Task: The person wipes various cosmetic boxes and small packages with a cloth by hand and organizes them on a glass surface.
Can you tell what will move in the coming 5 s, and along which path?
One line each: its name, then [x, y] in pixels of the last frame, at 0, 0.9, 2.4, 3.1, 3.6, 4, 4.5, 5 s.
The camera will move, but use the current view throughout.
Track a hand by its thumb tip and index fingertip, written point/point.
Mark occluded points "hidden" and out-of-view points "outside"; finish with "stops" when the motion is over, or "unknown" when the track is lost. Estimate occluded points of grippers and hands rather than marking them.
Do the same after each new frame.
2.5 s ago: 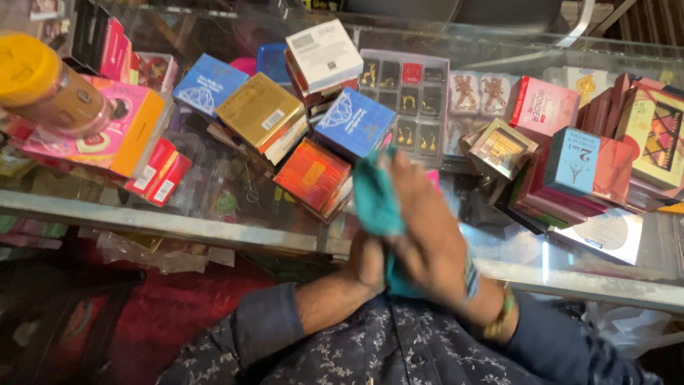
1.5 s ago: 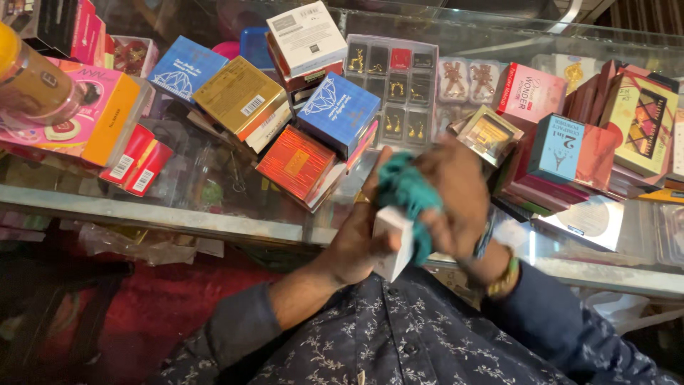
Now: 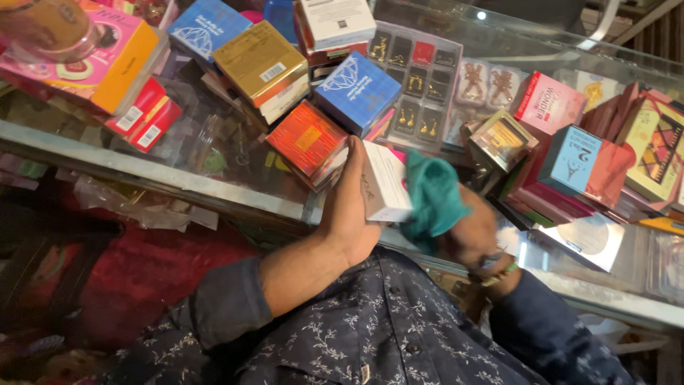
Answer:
teal cloth: [432, 198] [423, 139] [434, 153] [464, 180] [470, 204] [442, 201] [433, 143] [442, 236]
white and pink box with a 9: [385, 182] [394, 200] [419, 206] [420, 187] [403, 179] [395, 178] [441, 204] [427, 186]
left hand: [345, 153]/[385, 154] [390, 188]/[401, 146] [404, 191]/[435, 183] [390, 169]/[429, 159] [361, 164]/[401, 157] [356, 160]/[396, 157] [454, 242]/[403, 146] [436, 231]/[407, 147]
right hand: [428, 193]/[425, 169] [435, 166]/[428, 138] [454, 156]/[461, 110] [459, 187]/[465, 153] [475, 209]/[465, 185] [467, 211]/[462, 187] [472, 138]/[439, 117] [451, 199]/[437, 172]

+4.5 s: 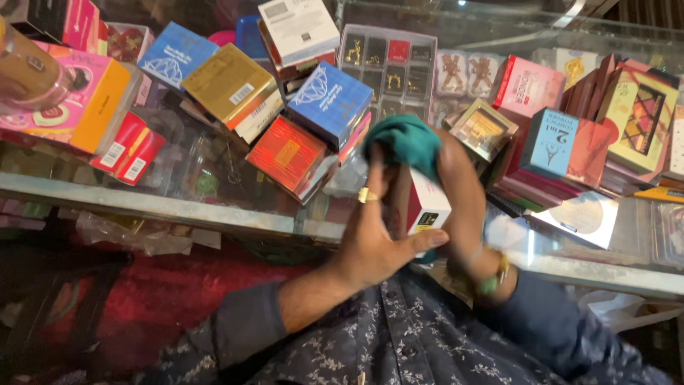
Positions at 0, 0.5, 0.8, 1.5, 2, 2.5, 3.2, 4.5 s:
teal cloth: [406, 144] [428, 234] [435, 199] [447, 207] [371, 261] [435, 233] [428, 219] [369, 185]
white and pink box with a 9: [420, 203] [405, 186] [377, 183] [389, 203] [413, 201] [392, 196] [392, 184] [382, 184]
left hand: [435, 239]/[379, 150] [419, 230]/[377, 150] [385, 232]/[337, 137] [407, 245]/[369, 149] [405, 239]/[375, 132] [415, 233]/[394, 170] [401, 213]/[382, 166] [348, 171]/[372, 158]
right hand: [441, 136]/[411, 118] [432, 197]/[418, 171] [414, 238]/[420, 191] [466, 219]/[449, 181] [414, 261]/[385, 234] [458, 207]/[433, 196] [414, 256]/[428, 199] [383, 207]/[380, 155]

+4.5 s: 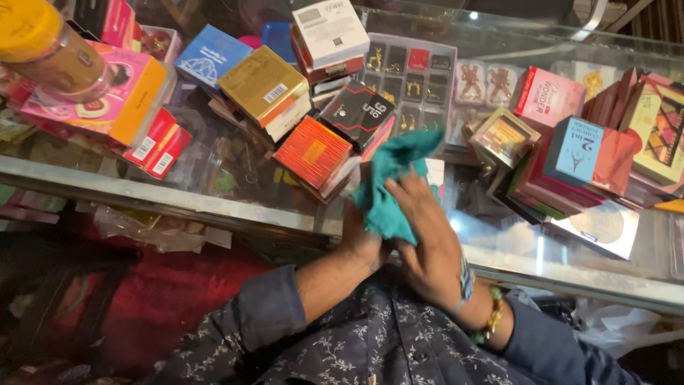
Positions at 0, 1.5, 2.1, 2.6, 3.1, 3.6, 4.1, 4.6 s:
teal cloth: [393, 187] [415, 161] [417, 174] [419, 159] [437, 228] [446, 227] [430, 195] [446, 195]
blue box with diamond print: hidden [409, 235] [389, 158] [394, 150] [396, 143] [408, 172] [392, 163] [389, 160]
left hand: [369, 173]/[392, 162] [412, 208]/[420, 161] [374, 152]/[404, 127] [382, 151]/[392, 118] [347, 123]/[385, 110] [392, 145]/[390, 130] [347, 131]/[394, 123] [331, 126]/[382, 122]
right hand: [407, 209]/[406, 158] [416, 208]/[436, 170] [403, 225]/[412, 175] [423, 204]/[426, 142] [447, 239]/[436, 205] [447, 221]/[434, 190] [434, 202]/[434, 188] [439, 193]/[447, 182]

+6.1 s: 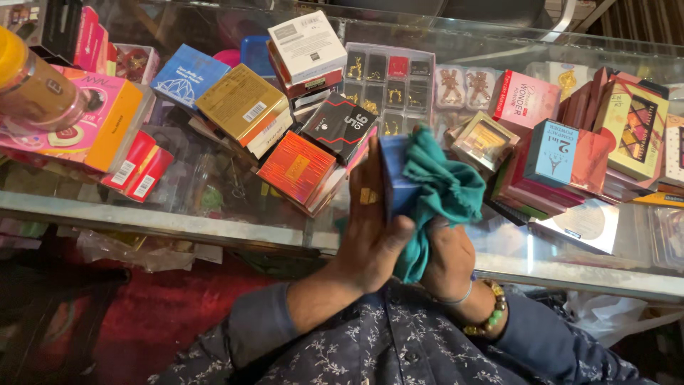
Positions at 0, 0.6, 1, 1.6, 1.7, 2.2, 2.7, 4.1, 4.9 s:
teal cloth: [436, 195] [421, 150] [428, 260] [468, 246] [474, 246] [494, 218] [411, 164] [456, 167] [425, 210]
blue box with diamond print: [399, 176] [406, 204] [410, 180] [417, 181] [409, 182] stops
black 9to5 box: [339, 127] [339, 127] [339, 127] [339, 127] [339, 127] [360, 137] [394, 211] [394, 209] [391, 191]
left hand: [409, 227]/[384, 153] [418, 244]/[383, 168] [416, 216]/[421, 130] [423, 224]/[460, 131] [412, 177]/[411, 102] [386, 163]/[345, 83] [365, 203]/[382, 168] [352, 224]/[375, 140] [344, 150]/[395, 153]
right hand: [439, 209]/[430, 170] [420, 168]/[419, 133] [470, 253]/[449, 233] [502, 234]/[483, 216] [506, 231]/[487, 210] [544, 203]/[512, 171] [397, 186]/[412, 110] [470, 146]/[463, 138] [425, 236]/[430, 227]

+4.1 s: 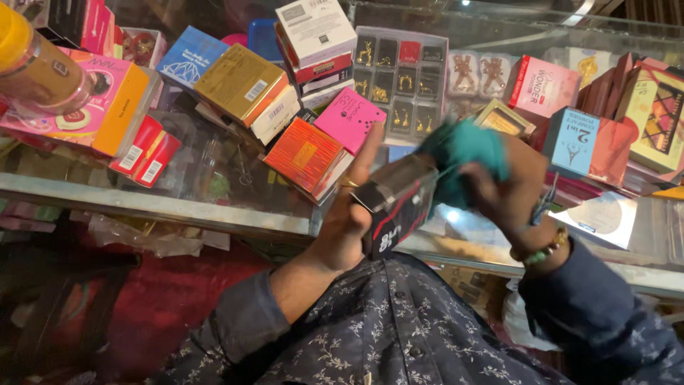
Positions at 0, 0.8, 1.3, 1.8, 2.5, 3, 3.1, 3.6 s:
teal cloth: [464, 160] [431, 205] [398, 190] [430, 164] [481, 161] [454, 162] [421, 198] [427, 202]
black 9to5 box: [398, 205] [391, 186] [362, 176] [402, 213] [425, 209] [421, 197] [389, 185] [388, 190]
left hand: [355, 219]/[380, 132] [348, 143]/[400, 146] [353, 178]/[392, 152] [436, 232]/[414, 165] [438, 250]/[419, 169] [424, 197]/[392, 135] [392, 179]/[388, 133] [375, 202]/[384, 150]
right hand: [479, 139]/[472, 131] [430, 231]/[435, 222] [405, 198]/[408, 127] [422, 152]/[399, 131] [488, 157]/[481, 138] [444, 190]/[438, 160] [420, 217]/[422, 175] [419, 213]/[411, 158]

